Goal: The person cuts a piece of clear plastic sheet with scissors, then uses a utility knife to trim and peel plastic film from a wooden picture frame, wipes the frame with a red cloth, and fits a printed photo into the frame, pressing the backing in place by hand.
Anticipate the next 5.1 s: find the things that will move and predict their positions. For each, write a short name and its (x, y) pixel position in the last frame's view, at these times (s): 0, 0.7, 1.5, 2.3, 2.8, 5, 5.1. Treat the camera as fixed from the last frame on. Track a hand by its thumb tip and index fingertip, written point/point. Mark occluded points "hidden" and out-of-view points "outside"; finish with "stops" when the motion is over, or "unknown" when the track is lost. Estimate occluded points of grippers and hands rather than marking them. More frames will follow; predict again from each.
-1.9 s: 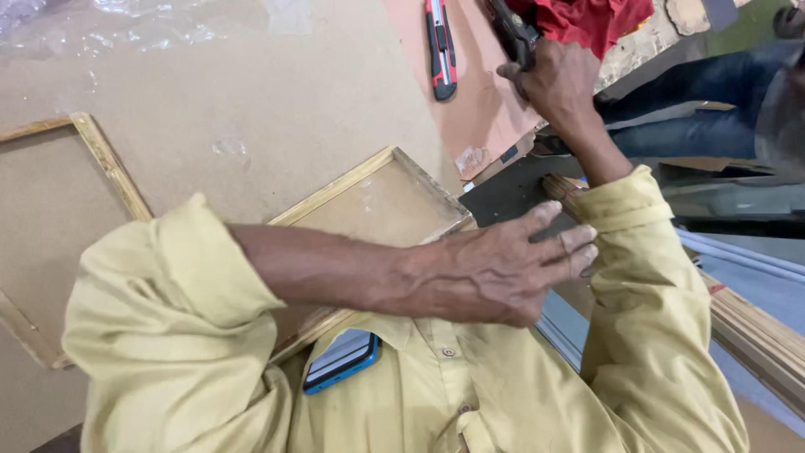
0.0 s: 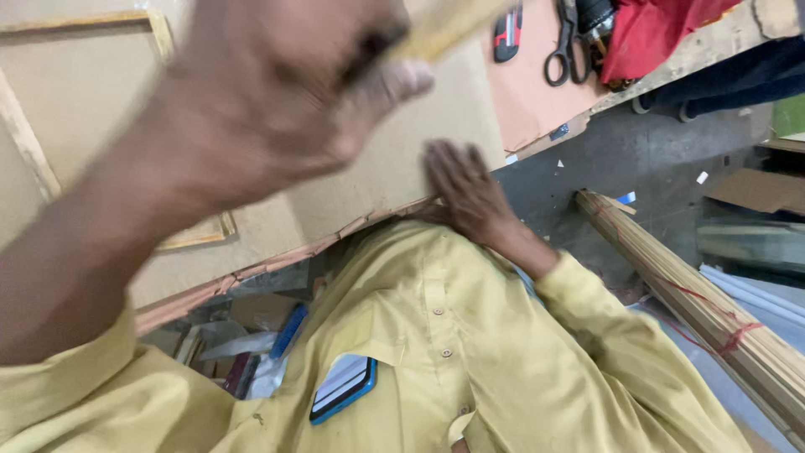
wooden picture frame with photo: (447, 28) (357, 98) (351, 99) stops
red and black utility knife: (507, 31) outside (549, 39) (558, 20) outside stops
left hand: (393, 107)/(356, 87) (456, 86)/(422, 86) (437, 35)/(439, 42) (455, 55)/(432, 38) (459, 47)/(443, 47) (434, 19)/(429, 35) (439, 13)/(436, 31)
right hand: (427, 214)/(430, 157) outside (525, 63)/(530, 52) (514, 47)/(526, 33) (492, 54)/(501, 24) (478, 145)/(492, 79) (520, 93)/(545, 25)

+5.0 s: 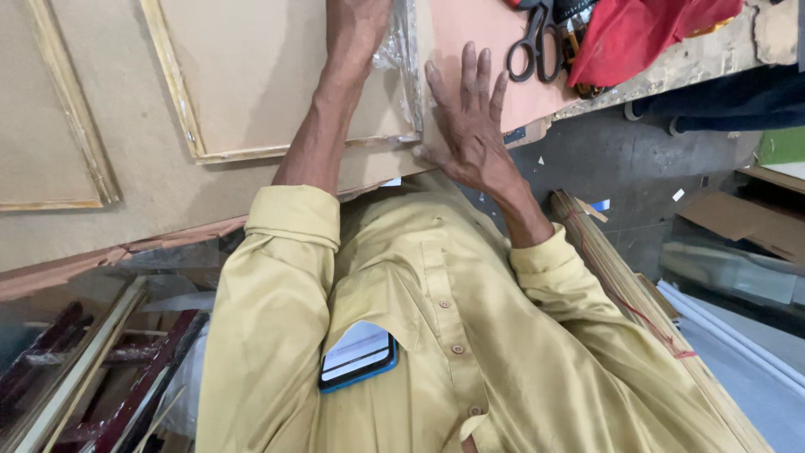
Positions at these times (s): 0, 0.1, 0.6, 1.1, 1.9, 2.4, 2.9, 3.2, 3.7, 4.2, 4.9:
wooden picture frame with photo: (283, 57) (285, 52) (288, 59) (292, 64) (293, 64) (284, 62) (271, 60) (284, 52) (272, 50) (257, 52) (278, 52)
red and black utility knife: (518, 4) outside outside outside outside (411, 120) (445, 39) (339, 52) outside outside outside
right hand: (420, 135)/(442, 60) (467, 83)/(503, 5) outside (426, 44)/outside (427, 44)/outside (479, 154)/(488, 111) (485, 55)/(499, 30) (394, 63)/(402, 26) outside unknown

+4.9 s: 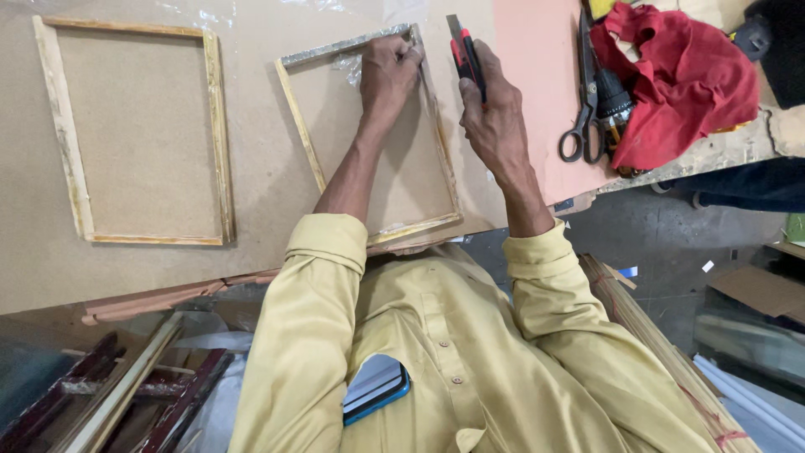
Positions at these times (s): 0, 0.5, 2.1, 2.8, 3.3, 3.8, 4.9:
wooden picture frame with photo: (371, 136) (370, 137) (372, 136) (370, 144) (368, 151) (371, 155) (380, 153)
red and black utility knife: (467, 60) (428, 59) (449, 136) (585, 210) (523, 235) (492, 248) (442, 242)
left hand: (421, 46)/(412, 62) (410, 39)/(408, 55) (397, 48)/(392, 57) unknown
right hand: (466, 83)/(475, 44) (443, 90)/(442, 47) (460, 152)/(458, 125) (572, 230)/(583, 214) (517, 257)/(530, 236) (491, 266)/(497, 239) (432, 259)/(441, 238)

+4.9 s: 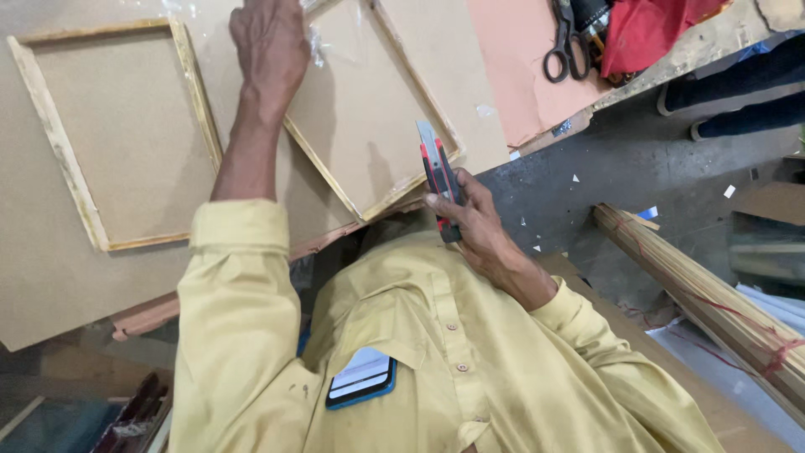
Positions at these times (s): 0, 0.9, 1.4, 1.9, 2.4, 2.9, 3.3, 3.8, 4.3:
red and black utility knife: (439, 180) (548, 32) stops
red cloth: (654, 31) (654, 31) (654, 31) (654, 31) (654, 31) (654, 31) (654, 31) outside outside
left hand: (264, 24)/(282, 5) (462, 83)/(438, 90) (441, 66)/(424, 46) (430, 33)/(426, 51) (414, 11)/(410, 39) (452, 52)/(433, 45) (432, 30)/(426, 42) (436, 25)/(428, 22) (432, 28)/(424, 26)
right hand: (432, 199)/(437, 178) (492, 89)/(511, 57) (448, 114)/(456, 94) (441, 115)/(449, 99) (436, 116)/(448, 99) (447, 123)/(450, 102) (443, 122)/(449, 94) unknown

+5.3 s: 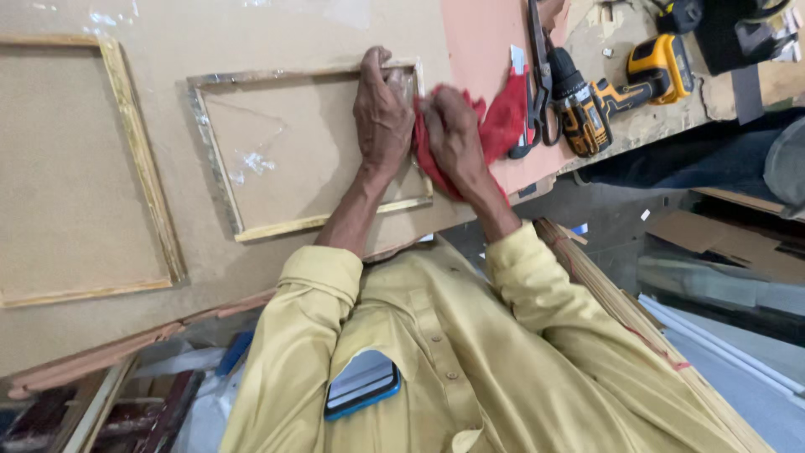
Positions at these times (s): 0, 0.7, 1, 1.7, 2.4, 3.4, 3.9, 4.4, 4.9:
wooden picture frame with photo: (312, 148) (308, 150) (316, 156) (319, 152) (312, 152) (305, 155) (310, 165) stops
red and black utility knife: (521, 101) (521, 101) (521, 101) (521, 79) (435, 111) (438, 203) (512, 111) (505, 124) (504, 105)
red cloth: (484, 132) (485, 189) (483, 214) (605, 36) hidden hidden hidden hidden hidden
left hand: (395, 74)/(383, 48) (387, 74)/(383, 51) (375, 69)/(376, 49) (426, 85)/(407, 92) (415, 73)/(414, 84) (395, 69)/(395, 84) (421, 155)/(405, 138) (364, 129)/(368, 138) (300, 177)/(306, 178)
right hand: (426, 87)/(436, 95) (433, 181)/(436, 185) (503, 179)/(502, 182) (518, 101)/(541, 82) (433, 138)/(444, 89) (443, 220)/(434, 177) (502, 133)/(518, 94) (499, 146)/(520, 117) (494, 134)/(514, 101)

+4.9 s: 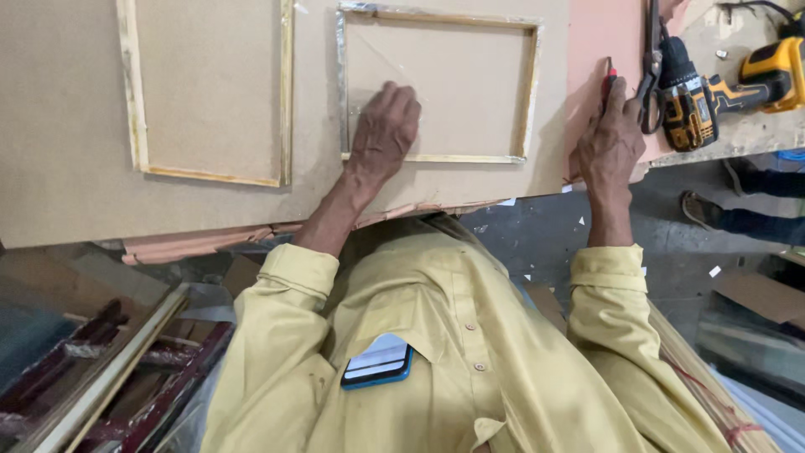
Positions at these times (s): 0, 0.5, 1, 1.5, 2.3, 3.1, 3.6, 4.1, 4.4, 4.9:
wooden picture frame with photo: (438, 84) (435, 86) (430, 91) (495, 81) (661, 311) outside (788, 449) (756, 448) (756, 448) hidden
red and black utility knife: (609, 88) (576, 119) stops
left hand: (410, 115)/(415, 117) (294, 305)/(310, 272) (377, 148)/(390, 133) (455, 227)/(467, 210) (525, 261)/(536, 243) (711, 307)/(716, 298) (737, 287)/(740, 279) (740, 277)/(747, 267) (719, 252)/(730, 251) (666, 285)/(671, 290)
right hand: (593, 115)/(622, 82) (449, 172)/(449, 143) (445, 187)/(443, 155) (485, 192)/(501, 171) (628, 341)/(640, 351) (796, 422)/(804, 433) outside (754, 440)/outside (717, 292)/(718, 297) (603, 279)/(584, 282)

